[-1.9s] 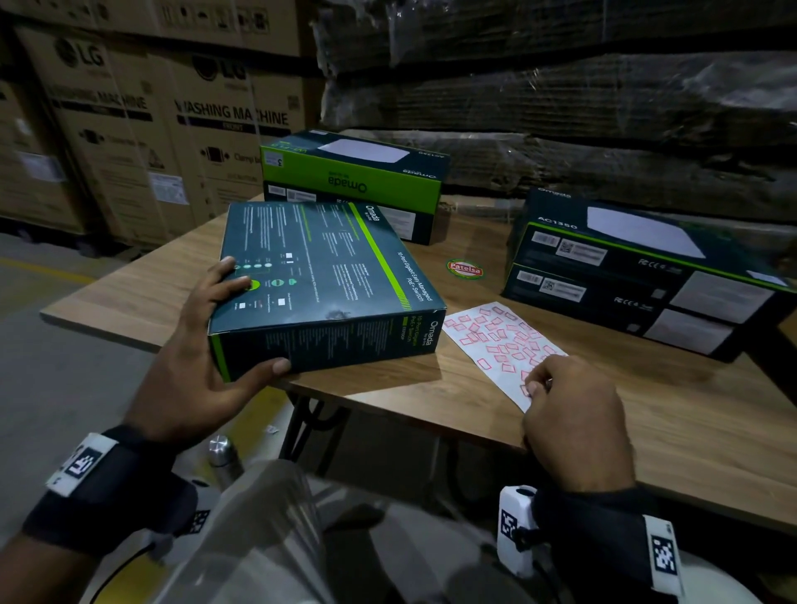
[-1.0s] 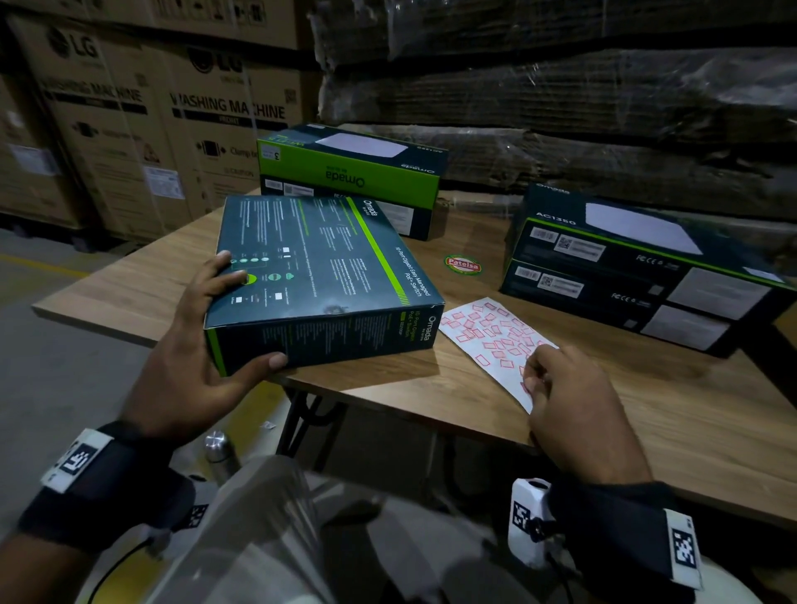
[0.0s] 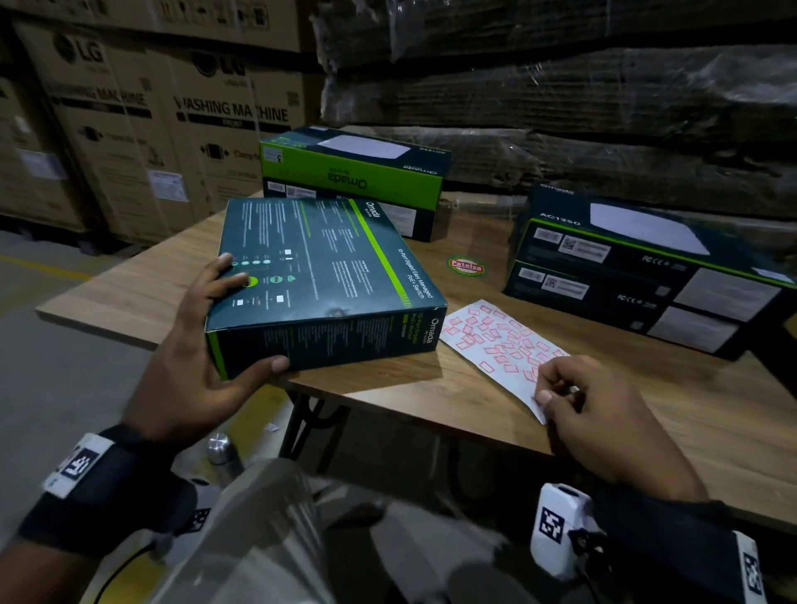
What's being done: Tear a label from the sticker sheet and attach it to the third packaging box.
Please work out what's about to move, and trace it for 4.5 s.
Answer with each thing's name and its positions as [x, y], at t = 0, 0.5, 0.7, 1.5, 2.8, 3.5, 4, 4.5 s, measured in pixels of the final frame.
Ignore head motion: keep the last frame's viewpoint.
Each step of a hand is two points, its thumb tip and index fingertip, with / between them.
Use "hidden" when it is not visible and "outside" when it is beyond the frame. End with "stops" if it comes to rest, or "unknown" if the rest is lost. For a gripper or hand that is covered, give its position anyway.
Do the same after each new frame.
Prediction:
teal Omada box with green stripe: [323, 276] [321, 277] [322, 277] [322, 276] [306, 269] stops
small red-bordered label: hidden hidden [533, 381] [448, 337] [338, 321] stops
left hand: [281, 365]/[248, 280] [281, 365]/[247, 280] [281, 365]/[247, 279] [279, 367]/[247, 278] [273, 354]/[240, 276] [277, 356]/[242, 275] [278, 351]/[243, 276] [306, 321]/[302, 294]
right hand: [543, 397]/[543, 406] [541, 386]/[533, 381] [529, 391]/[535, 375] [452, 340]/[456, 345] [340, 317]/[346, 319] [341, 322]/[345, 316] [343, 337]/[349, 291] [361, 314]/[367, 315]

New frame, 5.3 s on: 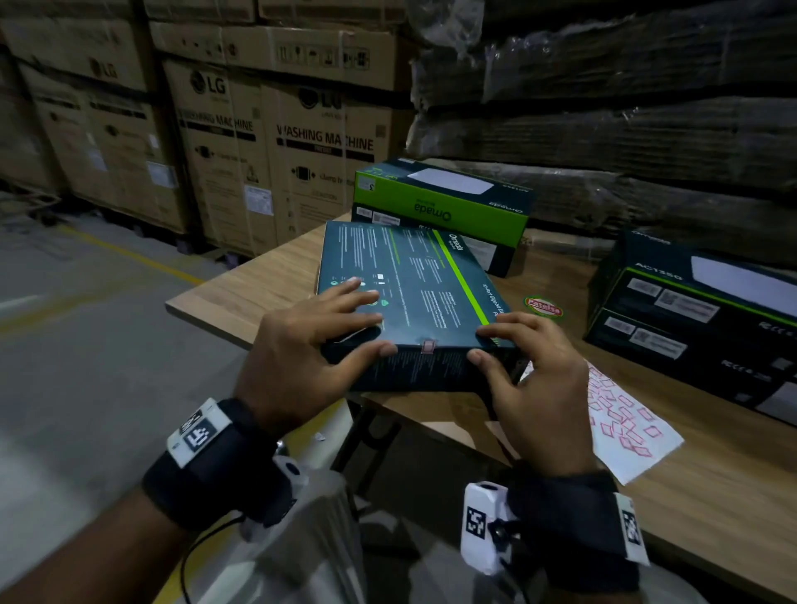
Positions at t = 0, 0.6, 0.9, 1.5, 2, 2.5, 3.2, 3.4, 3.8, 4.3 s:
left hand: [386, 345]/[376, 314] [327, 338]/[335, 315] [318, 333]/[335, 318] stops
right hand: [476, 355]/[484, 336] [519, 352]/[512, 340] [499, 348]/[495, 334] [438, 360]/[429, 349] [444, 365]/[430, 346] [446, 370]/[431, 328] [448, 376]/[424, 341] [435, 371]/[424, 333] [429, 344]/[436, 322] [429, 343]/[440, 322]

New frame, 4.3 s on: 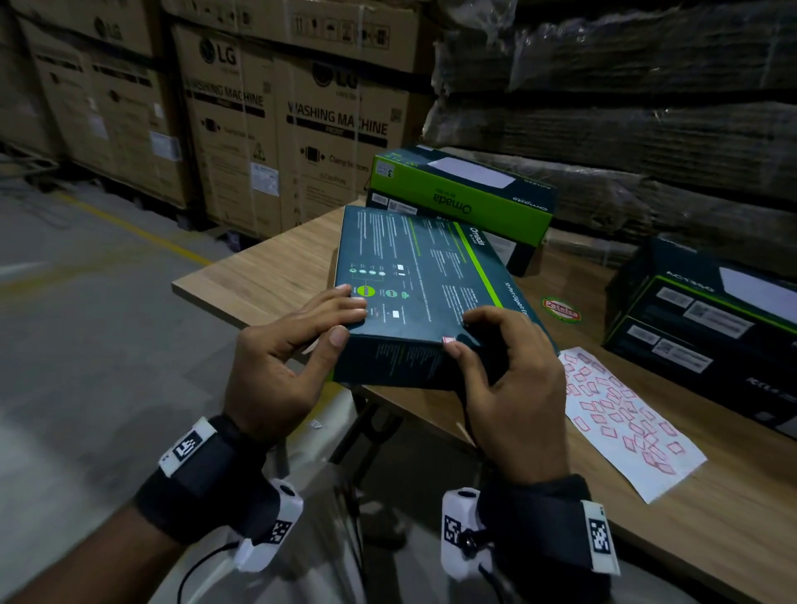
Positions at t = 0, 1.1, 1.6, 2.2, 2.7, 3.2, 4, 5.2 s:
teal Omada box with green stripe: [430, 289] [430, 290] [429, 291] [430, 292] [431, 292] [431, 291] [407, 309] [399, 288]
left hand: [339, 330]/[355, 310] [339, 329]/[354, 312] [339, 330]/[356, 312] [339, 329]/[355, 310] [342, 329]/[357, 311] [350, 343]/[359, 315] [384, 384]/[389, 319] [325, 350]/[315, 290]
right hand: [453, 344]/[467, 323] [451, 357]/[463, 326] [454, 364]/[446, 330] [472, 373]/[468, 333] [467, 374]/[460, 330] [468, 372]/[470, 317] [472, 363]/[485, 349] [463, 373]/[501, 323]

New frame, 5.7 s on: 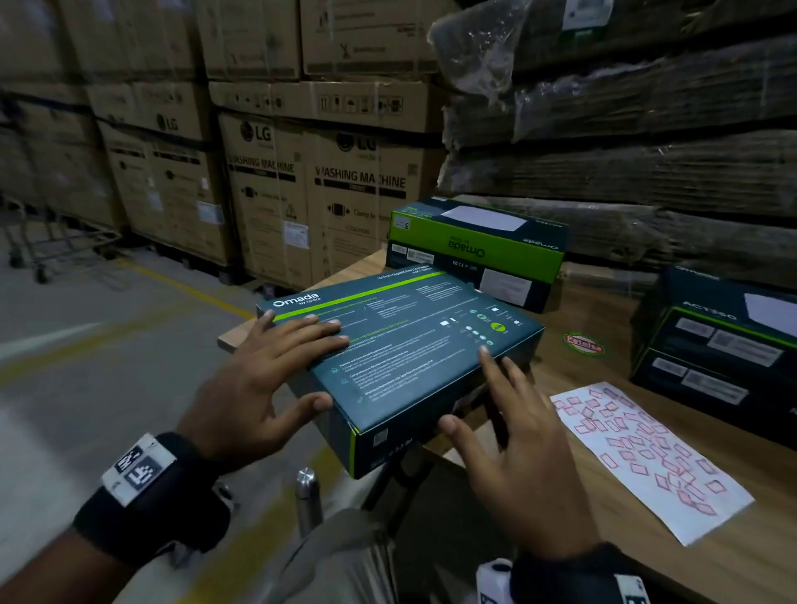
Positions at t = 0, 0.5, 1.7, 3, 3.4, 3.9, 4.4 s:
teal Omada box with green stripe: [401, 349] [406, 335] [428, 338] [426, 343] [426, 343] [431, 343] [434, 345]
left hand: [331, 386]/[342, 335] [422, 402]/[411, 363] [410, 390]/[414, 370] [343, 372]/[353, 349] stops
right hand: [446, 419]/[486, 343] [479, 426]/[479, 361] [439, 392]/[438, 394] [491, 398]/[493, 397] [512, 407]/[520, 386] [529, 406]/[531, 386] [708, 473]/[677, 438]

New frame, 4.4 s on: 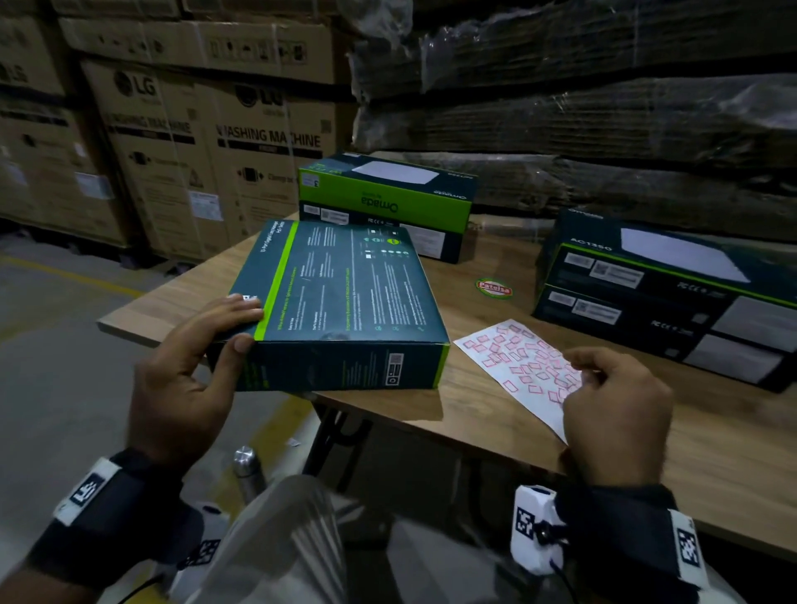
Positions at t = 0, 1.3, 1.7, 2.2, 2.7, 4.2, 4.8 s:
white sheet of red stickers: [526, 370] [518, 369] [518, 368] [518, 368] [519, 365] [502, 371] [502, 371]
small red-bordered label: hidden hidden hidden hidden hidden [507, 351] [429, 345]
right hand: [587, 382]/[563, 357] [548, 387]/[547, 385] [548, 391]/[549, 385] [541, 384]/[545, 388] [544, 378]/[541, 387] [511, 350]/[523, 327] [438, 344]/[434, 345]

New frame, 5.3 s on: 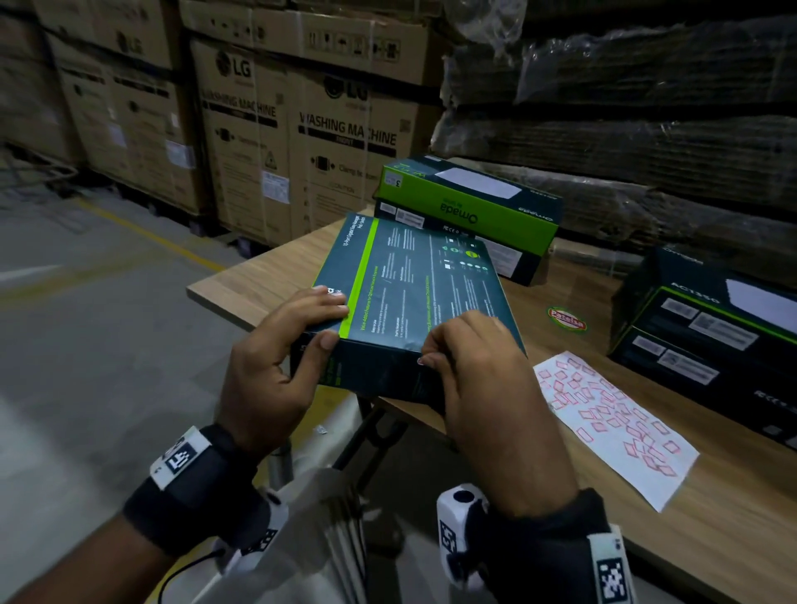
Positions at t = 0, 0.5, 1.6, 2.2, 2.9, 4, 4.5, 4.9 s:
right hand: [428, 357]/[430, 362] [419, 360]/[419, 357] [414, 361]/[417, 342] [422, 374]/[420, 359] [417, 358]/[419, 336] [410, 365]/[414, 331] [412, 366]/[425, 333] [417, 364]/[424, 335]

